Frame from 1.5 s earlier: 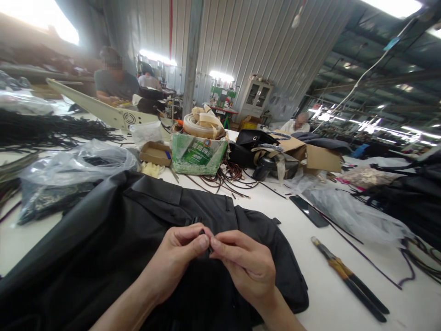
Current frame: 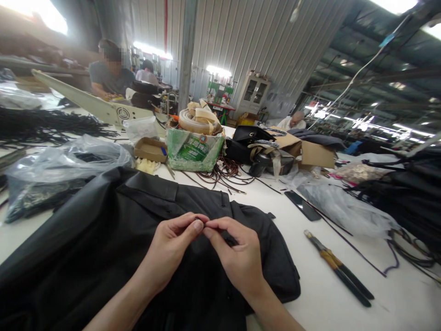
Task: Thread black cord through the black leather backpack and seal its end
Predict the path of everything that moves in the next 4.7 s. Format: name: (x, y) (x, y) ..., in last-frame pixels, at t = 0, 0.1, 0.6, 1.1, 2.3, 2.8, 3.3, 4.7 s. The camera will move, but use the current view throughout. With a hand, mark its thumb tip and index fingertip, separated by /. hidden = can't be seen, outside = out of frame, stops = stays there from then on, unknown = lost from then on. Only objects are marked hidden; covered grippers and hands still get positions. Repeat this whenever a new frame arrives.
black cord: hidden hidden (198, 221) (202, 224) (207, 229) (207, 225) (207, 220) (206, 225)
thin metal needle: hidden hidden (213, 216) (213, 225) (211, 226) hidden hidden hidden
left hand: (205, 222)/(208, 220) (207, 222)/(207, 219) (197, 211)/(200, 215) (203, 218)/(206, 216) (208, 218)/(211, 218) (208, 221)/(212, 223) (210, 219)/(215, 220) (209, 230)/(205, 248)
right hand: (208, 229)/(206, 229) (210, 227)/(206, 231) (224, 225)/(220, 229) (220, 230)/(211, 228) (218, 231)/(211, 233) (215, 232)/(208, 234) (214, 230)/(210, 231) (206, 233)/(202, 234)

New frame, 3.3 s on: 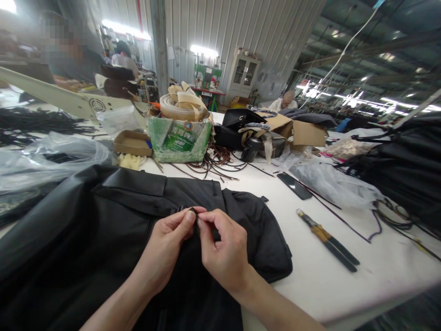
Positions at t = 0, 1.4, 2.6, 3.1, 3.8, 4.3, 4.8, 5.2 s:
black cord: (194, 212) (193, 218) (184, 213) (199, 226) (205, 224) (204, 229) (203, 232) (206, 225)
left hand: (196, 211)/(204, 211) (196, 223)/(194, 242) (187, 215)/(190, 216) (201, 229)/(203, 226) (204, 229)/(208, 225) (205, 232)/(211, 233) (205, 234)/(208, 243) (204, 228)/(208, 239)
right hand: (202, 222)/(197, 224) (192, 226)/(189, 227) (206, 214)/(198, 201) (241, 194)/(238, 193) (238, 218)/(229, 212) (213, 231)/(204, 231) (210, 232)/(211, 239) (217, 220)/(211, 225)

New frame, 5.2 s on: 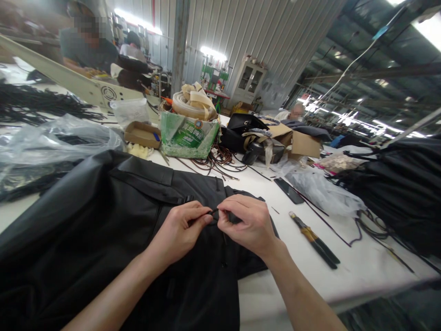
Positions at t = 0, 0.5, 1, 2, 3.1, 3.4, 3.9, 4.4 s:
black cord: (214, 212) (209, 210) (213, 199) (193, 190) (193, 197) (194, 197) (196, 200) (197, 193)
left hand: (212, 216)/(214, 225) (211, 213)/(214, 220) (213, 210)/(214, 216) (202, 196)/(203, 197) (197, 193)/(197, 193) (195, 191)/(199, 189) (202, 198)/(199, 196) (206, 201)/(202, 200)
right hand: (224, 209)/(219, 213) (212, 210)/(208, 211) (223, 181)/(218, 185) (197, 224)/(194, 203) (203, 225)/(197, 210) (205, 223)/(198, 204) (210, 205)/(204, 195) (208, 223)/(201, 203)

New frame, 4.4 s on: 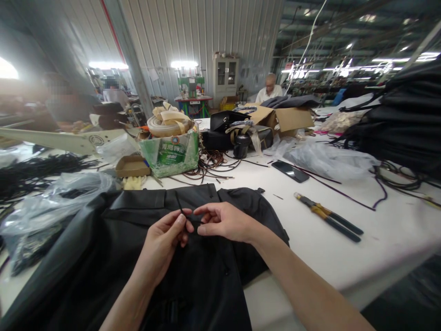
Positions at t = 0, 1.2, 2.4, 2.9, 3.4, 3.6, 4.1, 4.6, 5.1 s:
black cord: (182, 210) (198, 215) (194, 218) (194, 220) (194, 222) (194, 223) (194, 213) (196, 214) (196, 217)
blue lighter: (146, 163) hidden (138, 160) (138, 154) (137, 147) (204, 166) (211, 202) (207, 212) (210, 213)
left hand: (187, 216)/(190, 214) (195, 218)/(200, 226) (197, 216)/(207, 223) unknown
right hand: (198, 236)/(192, 216) (188, 219)/(190, 223) (118, 169)/(124, 170) unknown

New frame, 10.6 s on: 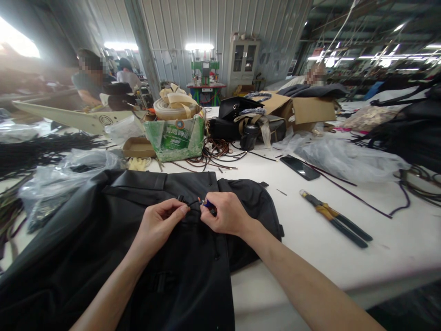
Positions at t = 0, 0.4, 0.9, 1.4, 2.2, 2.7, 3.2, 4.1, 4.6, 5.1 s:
right hand: (204, 208)/(210, 211) (198, 209)/(203, 197) (200, 206)/(196, 205) (195, 209)/(197, 195) (195, 211)/(197, 194) (196, 210)/(197, 199) (198, 206)/(199, 207) (194, 205)/(207, 208) (200, 207)/(211, 211) (197, 207)/(210, 213)

